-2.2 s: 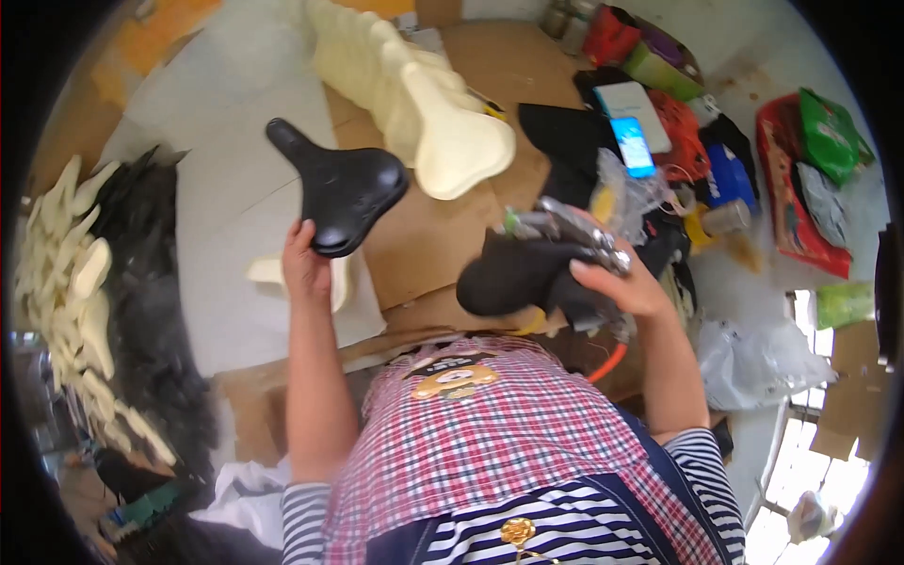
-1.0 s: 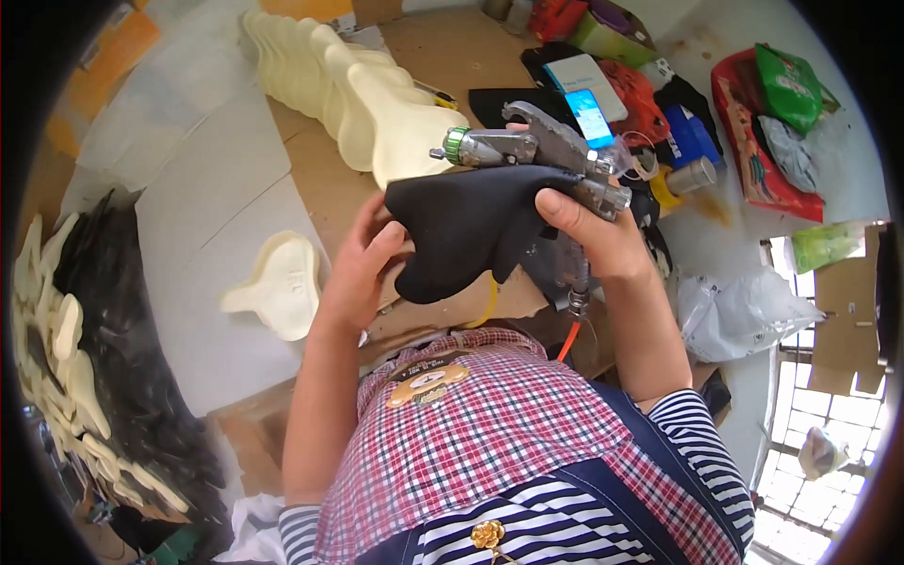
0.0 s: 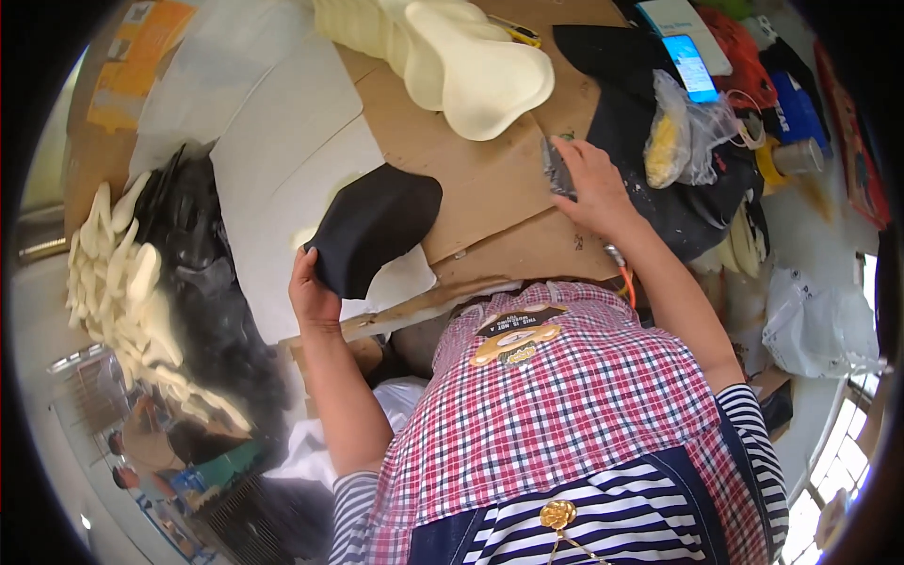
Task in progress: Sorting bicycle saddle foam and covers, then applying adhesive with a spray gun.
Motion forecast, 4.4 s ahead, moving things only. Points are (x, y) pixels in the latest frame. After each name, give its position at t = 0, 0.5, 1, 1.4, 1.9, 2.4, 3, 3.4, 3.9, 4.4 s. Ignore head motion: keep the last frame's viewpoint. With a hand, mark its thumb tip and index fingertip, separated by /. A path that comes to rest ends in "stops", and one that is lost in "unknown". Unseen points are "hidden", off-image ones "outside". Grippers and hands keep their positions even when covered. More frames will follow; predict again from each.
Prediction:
black fabric saddle cover: (373, 226) (505, 184) (641, 169) (686, 158) (621, 145) (531, 184) (605, 149) (664, 324) (696, 242) (837, 313)
metal adhesive spray gun: (561, 172) (569, 216) (569, 216) (553, 179) (539, 212) (513, 245) (488, 248) (473, 252) (567, 187) (568, 181)
left hand: (313, 249)/(319, 232) (350, 191)/(355, 170) (547, 173)/(565, 175) (550, 191)/(522, 167) (535, 220)/(521, 200) (500, 257)/(486, 229) (484, 256)/(473, 232) (470, 260)/(453, 238) (548, 187)/(552, 169) (562, 172)/(560, 156)
right hand: (554, 194)/(560, 139) (538, 146)/(519, 131) (691, 148)/(676, 120) (698, 149)/(691, 139) (649, 146)/(636, 130) (548, 214)/(535, 206) (620, 157)/(625, 156) (671, 287)/(667, 285) (721, 268)/(712, 260) (833, 339)/(838, 336)

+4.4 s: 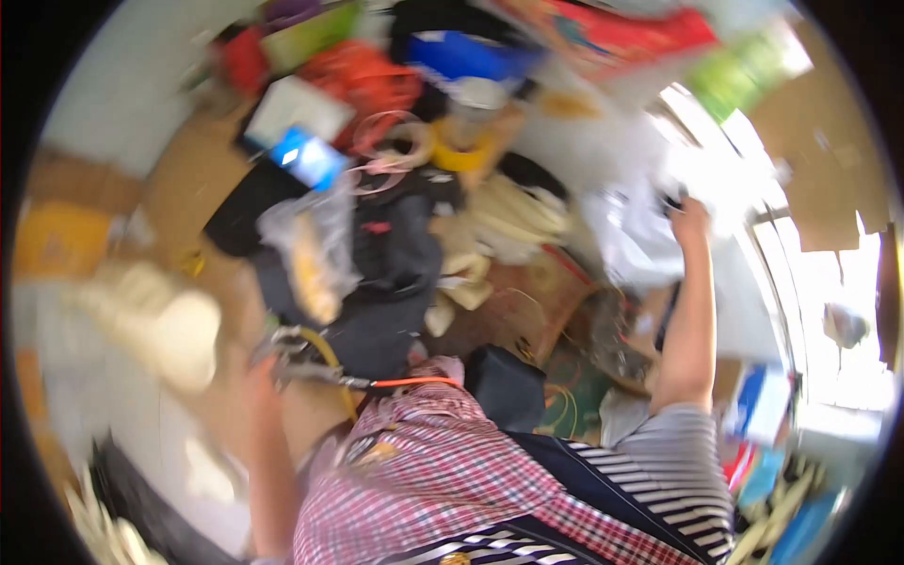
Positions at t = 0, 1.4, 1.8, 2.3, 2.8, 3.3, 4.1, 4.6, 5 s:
metal adhesive spray gun: (287, 356) (176, 518) (236, 464) (211, 426) (179, 439) (154, 426) (163, 370) (130, 395) (107, 367)
cream saddle foam pad: (212, 470) (190, 446) (166, 463) hidden hidden hidden hidden hidden hidden
cream saddle foam pad: hidden hidden hidden hidden (122, 409) (144, 351) hidden hidden hidden
cream saddle foam pad: hidden hidden hidden hidden hidden hidden hidden (92, 379) (127, 307)
left hand: (282, 349)/(278, 332) (220, 463)/(211, 452) (195, 482)/(186, 471) (209, 360)/(198, 347) unknown
right hand: (688, 231)/(693, 221) (213, 533)/(176, 496) (264, 486)/(237, 428) (250, 448)/(225, 380) (212, 444)/(198, 407) (193, 460)/(168, 388) (185, 389)/(183, 340) (153, 405)/(147, 360) (131, 394)/(120, 334)

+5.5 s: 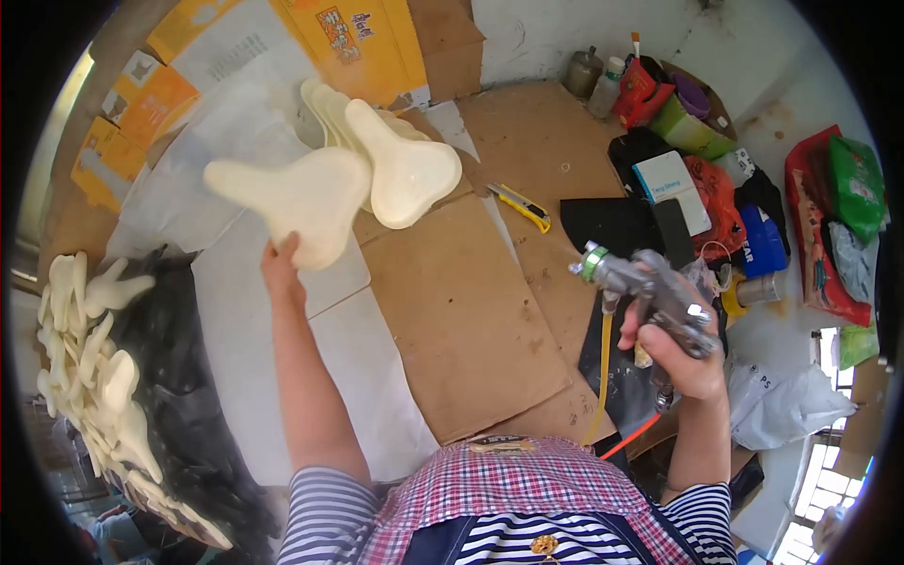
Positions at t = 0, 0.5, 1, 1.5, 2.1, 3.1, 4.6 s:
metal adhesive spray gun: (653, 294) (640, 314) (614, 287) (590, 260) (602, 256) (541, 229) (371, 313)
cream saddle foam pad: (304, 198) (189, 322) (189, 322) (189, 322) (189, 322) (189, 322) (144, 331)
cream saddle foam pad: hidden hidden (363, 158) (342, 149) hidden hidden hidden
cream saddle foam pad: hidden hidden hidden hidden (329, 112) (358, 137) hidden
left hand: (301, 233)/(296, 225) (402, 197)/(392, 186) (181, 202)/(185, 195) (334, 190)/(326, 188) (359, 159)/(331, 156) (348, 175)/(338, 158) (121, 361)/(128, 358)
right hand: (644, 337)/(641, 272) (630, 355)/(628, 296) (607, 322)/(606, 259) (588, 301)/(583, 241) (591, 296)/(586, 236) (530, 256)/(527, 217) (376, 330)/(375, 306)

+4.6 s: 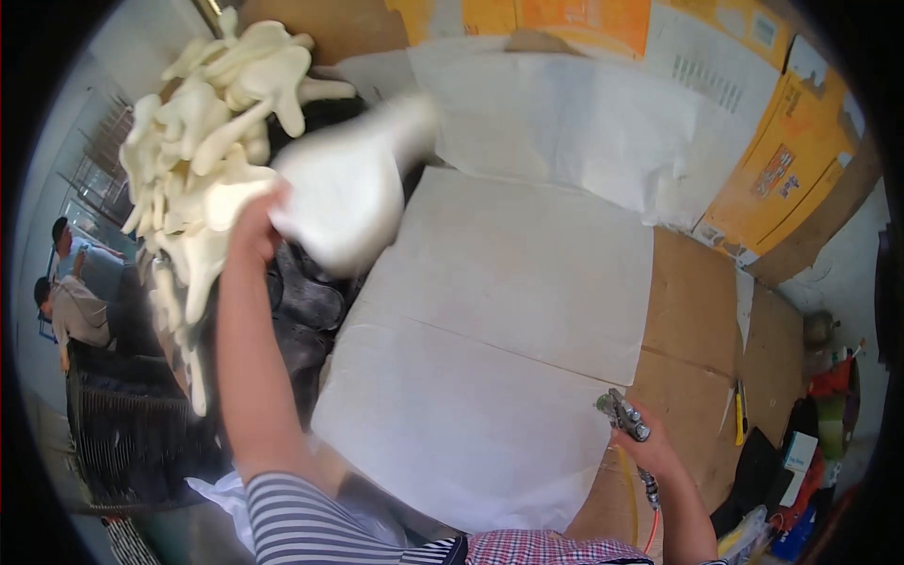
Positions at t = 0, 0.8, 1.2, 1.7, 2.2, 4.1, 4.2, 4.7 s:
metal adhesive spray gun: (624, 417) (716, 475) (713, 492) stops
white woven sack: (226, 501) (311, 556) (303, 551) (297, 549) stops
left hand: (285, 187)/(293, 190) outside (329, 554)/(310, 553) outside outside (254, 511)/(244, 501) (262, 503)/(246, 492) (272, 518)/(258, 501)
right hand: (615, 433)/(622, 407) (710, 478)/(730, 450) (610, 487)/(619, 466) (445, 502)/(439, 483) (383, 413)/(389, 393) (299, 535)/(315, 533) stops

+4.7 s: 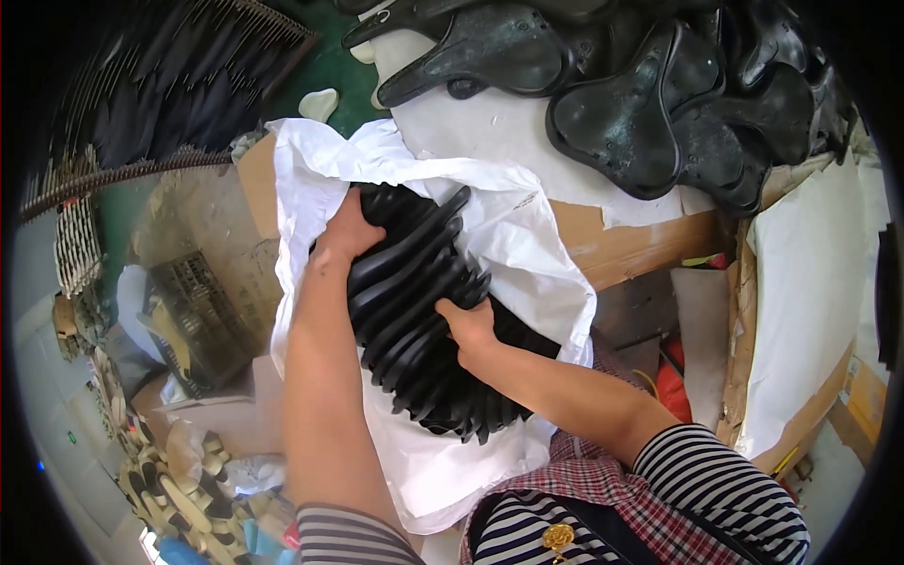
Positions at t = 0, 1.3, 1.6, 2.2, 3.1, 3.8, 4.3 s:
stack of black saddle shells: (407, 268) (379, 281) (379, 284) (352, 280) hidden (865, 249) (865, 249)
left hand: (380, 235)/(358, 187) (363, 266)/(338, 203) (354, 276)/(324, 213) (333, 303)/(297, 258) unknown
right hand: (439, 301)/(459, 290) (403, 301)/(432, 225) (390, 304)/(440, 223) (359, 358)/(410, 239) unknown

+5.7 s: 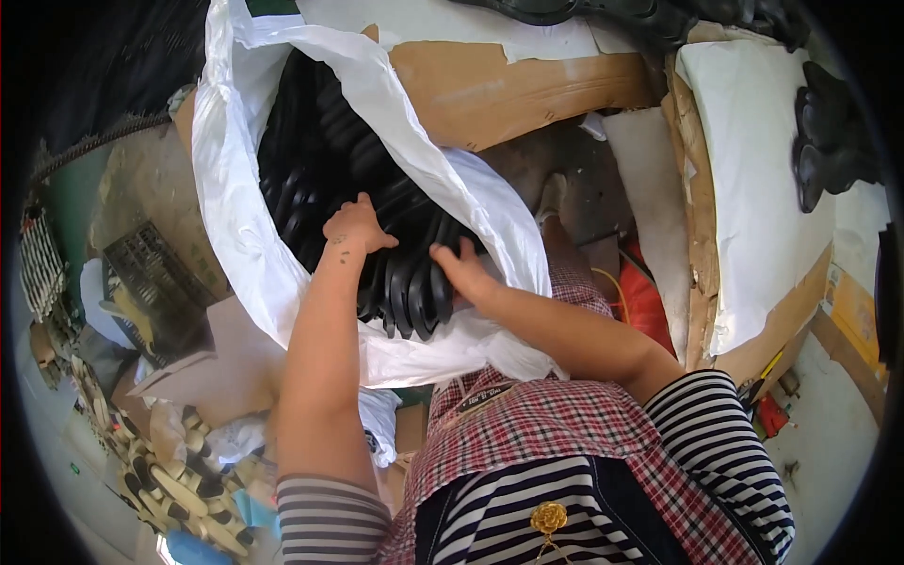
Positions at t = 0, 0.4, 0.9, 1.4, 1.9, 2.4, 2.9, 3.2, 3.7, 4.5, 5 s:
stack of black saddle shells: (410, 268) (386, 276) (385, 281) (384, 324) (791, 241) (877, 267) (841, 240) stops
black plastic saddle shell: hidden hidden hidden hidden hidden hidden hidden hidden hidden (557, 189) (379, 196)
black plastic saddle shell: hidden hidden hidden hidden hidden hidden hidden (398, 116) (398, 116) (378, 181) (413, 273)
left hand: (389, 244)/(360, 200) (349, 243)/(333, 224) (365, 260)/(334, 254) (357, 329)/(327, 297) (809, 260)/(825, 118) unknown
right hand: (438, 243)/(454, 243) (436, 235)/(426, 247) (432, 246)/(408, 251) (436, 295)/(403, 272) (783, 351)/(787, 163) (862, 256)/(867, 288) (805, 226)/(816, 226) (592, 250)/(584, 227) (537, 164)/(538, 164) (553, 185)/(557, 176) (391, 233)/(371, 187)

